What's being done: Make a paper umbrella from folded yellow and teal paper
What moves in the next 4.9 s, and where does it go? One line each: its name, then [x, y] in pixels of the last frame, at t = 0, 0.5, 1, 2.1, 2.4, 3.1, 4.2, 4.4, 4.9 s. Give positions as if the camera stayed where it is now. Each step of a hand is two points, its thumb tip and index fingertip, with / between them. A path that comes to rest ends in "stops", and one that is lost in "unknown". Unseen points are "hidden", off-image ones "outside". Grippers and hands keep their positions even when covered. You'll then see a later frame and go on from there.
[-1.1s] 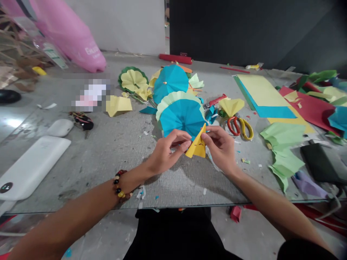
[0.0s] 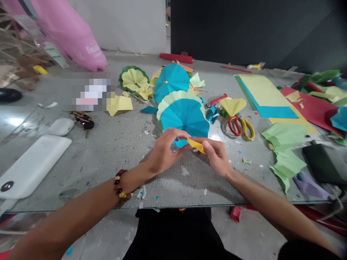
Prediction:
left hand: [193, 146]/[188, 139] [195, 148]/[190, 140] [194, 151]/[194, 141] [192, 149]/[191, 145] [193, 151]/[190, 144] [194, 153]/[191, 147] [192, 150]/[190, 144] stops
right hand: [201, 142]/[188, 145] [206, 138]/[199, 154] [205, 139]/[203, 155] [195, 146]/[200, 153] [194, 148]/[197, 152] [195, 147]/[201, 156] [194, 150]/[193, 153] stops

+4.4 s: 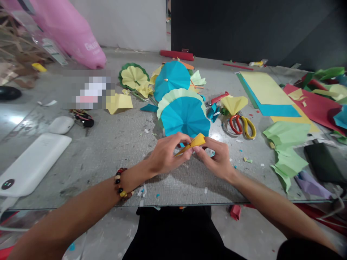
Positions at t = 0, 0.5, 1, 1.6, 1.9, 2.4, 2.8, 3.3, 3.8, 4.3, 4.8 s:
yellow pleated paper circle: [196, 142] [196, 142] [196, 142] [196, 142] [196, 142] [195, 140] [193, 141] [192, 144] [191, 143] [190, 147] [190, 147]
left hand: [192, 149]/[191, 143] [192, 149]/[191, 143] [192, 149]/[191, 144] [191, 149]/[191, 144] [191, 150]/[191, 144] [189, 146]/[190, 137] [184, 146]/[194, 135] [193, 151]/[194, 141] [190, 145]/[190, 141] [189, 145]/[196, 140] [189, 145]/[195, 141]
right hand: [194, 149]/[194, 151] [194, 149]/[195, 153] [194, 149]/[195, 153] [194, 149]/[195, 154] [194, 149]/[195, 153] [197, 148]/[196, 153] [204, 141]/[203, 147] [198, 148]/[198, 137] [200, 143]/[198, 141] [199, 145]/[197, 144] [199, 145]/[196, 145]

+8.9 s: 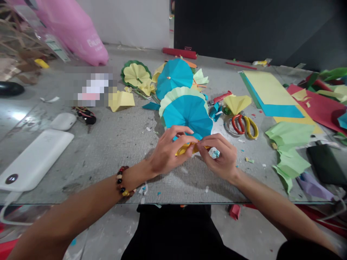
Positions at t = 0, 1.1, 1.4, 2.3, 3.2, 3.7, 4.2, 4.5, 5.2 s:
yellow pleated paper circle: [189, 148] [188, 149] [188, 149] [194, 146] [193, 144] [198, 154] [200, 153] [197, 145] [189, 136]
left hand: [193, 145]/[196, 142] [193, 146]/[195, 144] [193, 149]/[192, 145] [192, 146]/[196, 144] [194, 149]/[203, 142] [201, 162]/[205, 144] [202, 160]/[206, 134] [189, 138]/[193, 127] [166, 123]/[171, 116]
right hand: [199, 147]/[198, 147] [199, 148]/[197, 148] [200, 150]/[197, 149] [199, 146]/[200, 146] [202, 145]/[203, 145] [212, 150]/[213, 148] [212, 151]/[213, 150] [216, 147]/[217, 147] [200, 147]/[219, 133]

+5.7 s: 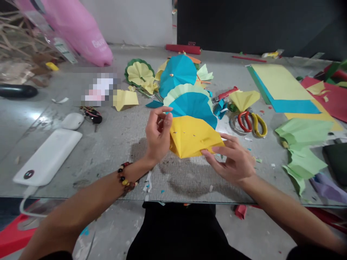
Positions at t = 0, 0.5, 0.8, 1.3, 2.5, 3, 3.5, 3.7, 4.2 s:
yellow pleated paper circle: [192, 136] [204, 145] [201, 145] [194, 135] [203, 131] [171, 115] [174, 116] [177, 111] [182, 120]
teal pleated paper circle: [192, 108] [192, 108] [192, 108] [192, 108] [192, 108] [201, 115] [201, 114] [205, 122] [208, 128]
left hand: [174, 114]/[172, 111] [194, 131]/[195, 131] [194, 130]/[183, 136] [186, 122]/[177, 119] [188, 122]/[194, 120] [169, 105]/[173, 103] [174, 118]/[180, 113] [173, 113]/[177, 110] [180, 121]/[186, 119]
right hand: [202, 152]/[210, 154] [221, 141]/[229, 137] [219, 142]/[226, 138] [202, 139]/[216, 113] [219, 127]/[218, 124] [202, 136]/[197, 134] [200, 141]/[194, 136] [203, 140]/[197, 136] [210, 136]/[224, 114]

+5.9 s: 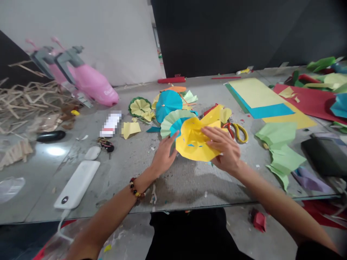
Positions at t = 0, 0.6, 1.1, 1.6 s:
yellow pleated paper circle: [201, 137] [197, 140] [198, 134] [189, 138]
teal pleated paper circle: [178, 128] [181, 142] [177, 139] [190, 158]
left hand: [179, 149]/[178, 134] [172, 143]/[180, 141] [174, 141]/[176, 134] [161, 132]/[172, 137]
right hand: [204, 152]/[208, 148] [201, 130]/[201, 125] [207, 123]/[200, 119] [199, 125]/[190, 121]

